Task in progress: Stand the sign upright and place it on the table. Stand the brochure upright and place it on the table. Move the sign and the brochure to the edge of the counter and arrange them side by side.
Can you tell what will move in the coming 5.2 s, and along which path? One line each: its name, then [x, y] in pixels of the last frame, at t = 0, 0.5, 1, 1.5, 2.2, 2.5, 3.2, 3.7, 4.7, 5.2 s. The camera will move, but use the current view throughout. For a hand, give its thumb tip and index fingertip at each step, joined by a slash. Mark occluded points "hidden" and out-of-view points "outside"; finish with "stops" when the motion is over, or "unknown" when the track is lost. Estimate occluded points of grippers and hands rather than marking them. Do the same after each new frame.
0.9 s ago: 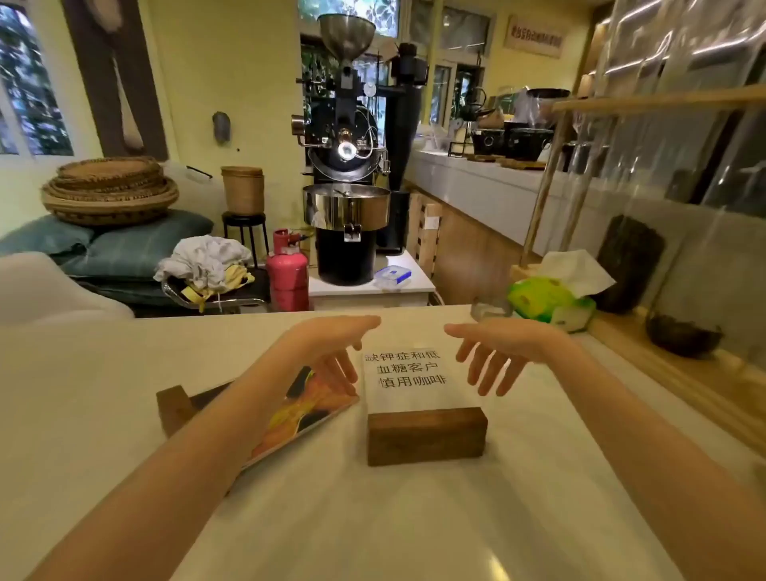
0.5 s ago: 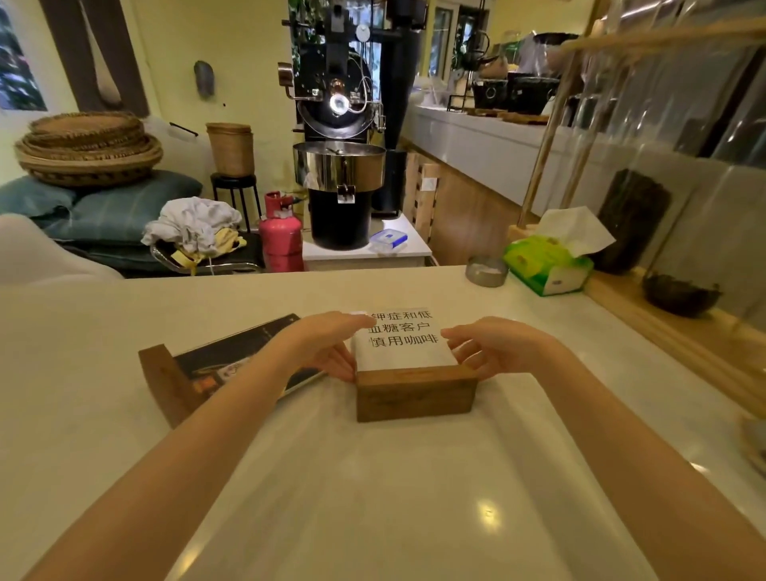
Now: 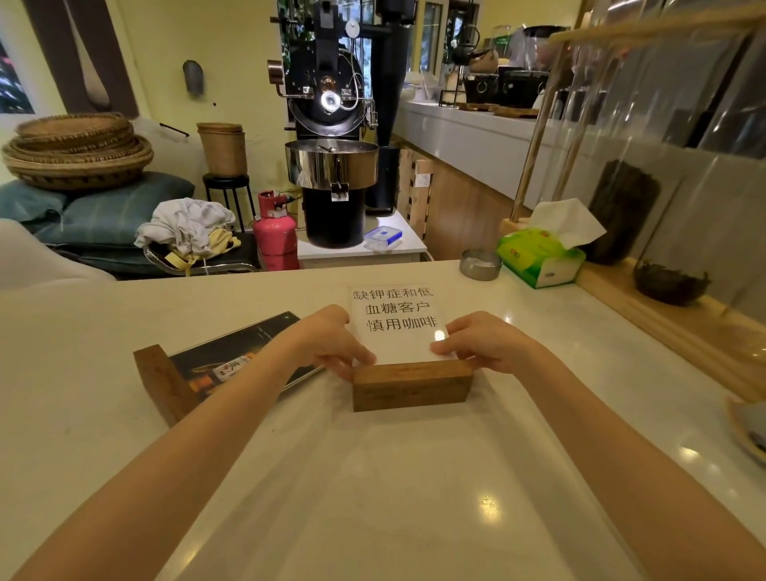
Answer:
white text sign with wooden base: [405, 345] [421, 296] [428, 307] [427, 311] [427, 311] [427, 311] [427, 311] [427, 311] [430, 310] [448, 311]
dark and orange brochure with wooden base: [218, 365] [218, 365] [218, 365] [218, 365] [223, 378] [226, 374] [269, 309] [288, 312] [290, 313] [304, 308]
left hand: [373, 363]/[366, 331] [389, 330]/[372, 251] [389, 338]/[364, 261] [383, 335]/[354, 261] [221, 342]/[224, 331] [217, 354]/[222, 340] [252, 312]/[250, 276] [276, 322]/[262, 289] [290, 342]/[259, 278] [309, 339]/[272, 267]
right hand: [426, 350]/[434, 341] [446, 322]/[459, 301] [452, 332]/[466, 310] [462, 319]/[498, 302] [255, 387]/[260, 404] [223, 399]/[245, 391] [283, 350]/[301, 319] [310, 356]/[330, 323] [453, 348]/[484, 304] [474, 347]/[467, 310]

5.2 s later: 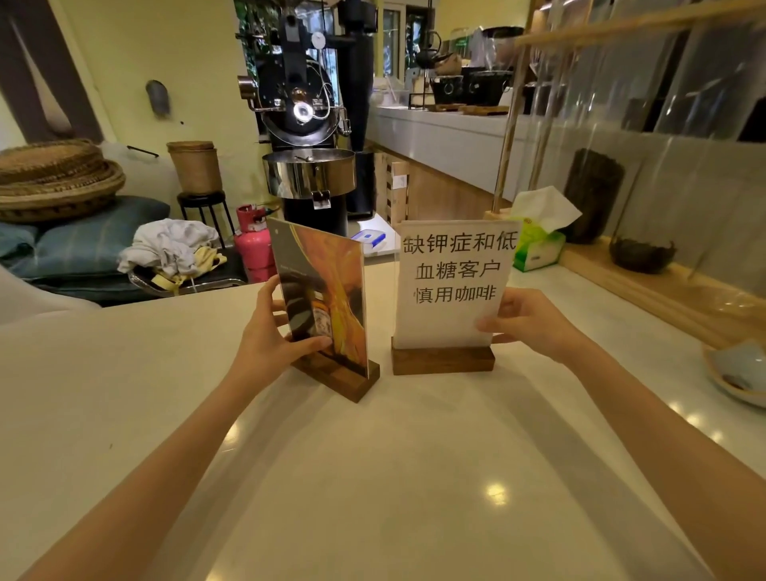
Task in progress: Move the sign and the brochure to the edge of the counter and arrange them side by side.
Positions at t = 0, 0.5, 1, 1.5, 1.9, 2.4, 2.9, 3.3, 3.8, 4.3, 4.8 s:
white text sign with wooden base: [452, 297] [564, 289] [646, 279] [689, 279] [697, 276] stops
dark and orange brochure with wooden base: [323, 307] [444, 279] [534, 258] [585, 243] [600, 238] [604, 238] [606, 236] [607, 234] [614, 231] [617, 230] [624, 225]
left hand: [329, 336]/[286, 273] [443, 300]/[403, 247] [532, 276]/[496, 232] [579, 252]/[550, 220] [594, 246]/[574, 218] [597, 247]/[580, 219] [603, 247]/[581, 218] [606, 296]/[584, 272] [600, 298]/[581, 282] [608, 295]/[590, 284] [617, 295]/[621, 282]
right hand: [479, 327]/[468, 295] [589, 317]/[579, 289] [671, 312]/[665, 292] [714, 309]/[722, 286] [713, 307]/[722, 290] [714, 308]/[720, 296] [715, 303]/[727, 279] [705, 166]/[702, 155] [648, 195]/[642, 196] [650, 192]/[646, 187] [688, 200]/[692, 202]

